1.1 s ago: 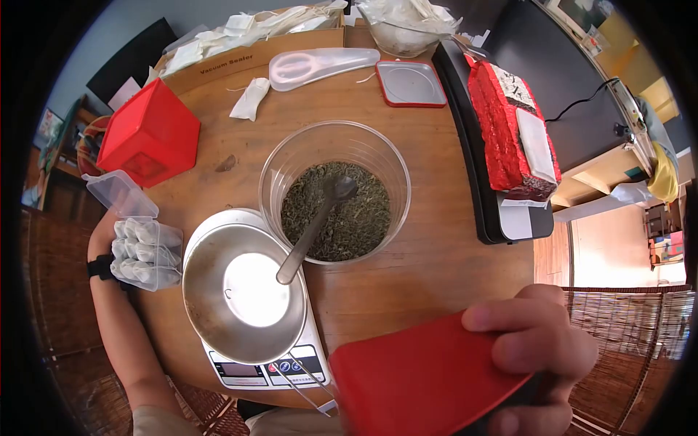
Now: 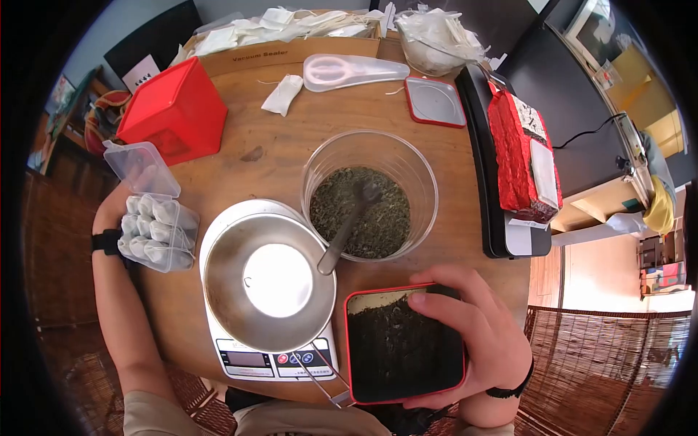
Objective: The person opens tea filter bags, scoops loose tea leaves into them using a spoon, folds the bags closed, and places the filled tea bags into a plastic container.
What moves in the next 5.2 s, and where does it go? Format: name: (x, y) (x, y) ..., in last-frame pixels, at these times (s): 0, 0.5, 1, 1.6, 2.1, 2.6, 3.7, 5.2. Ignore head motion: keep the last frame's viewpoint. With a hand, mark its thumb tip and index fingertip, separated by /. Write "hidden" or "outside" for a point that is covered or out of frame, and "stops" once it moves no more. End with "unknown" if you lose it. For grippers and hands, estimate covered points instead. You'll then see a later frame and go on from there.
open red square tin of loose tea leaves: (405, 344) (391, 323) (384, 319) stops
right hand: (404, 390)/(410, 299) (394, 368)/(393, 275) (388, 365)/(384, 276) (396, 368)/(395, 277) (407, 336)/(406, 291) stops

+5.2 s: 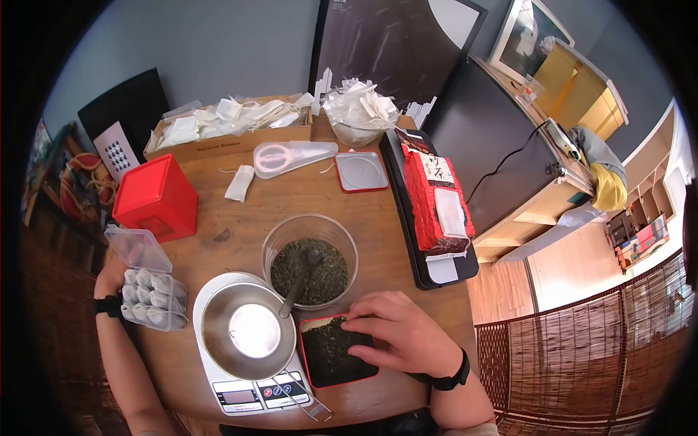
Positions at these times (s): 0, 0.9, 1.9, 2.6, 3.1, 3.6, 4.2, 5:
left hand: (137, 247)/(136, 243) (138, 247)/(136, 240) (137, 247)/(137, 243) (138, 246)/(138, 241) (139, 247)/(137, 242) (139, 246)/(139, 242) (138, 246)/(137, 244) (116, 254)/(116, 256)

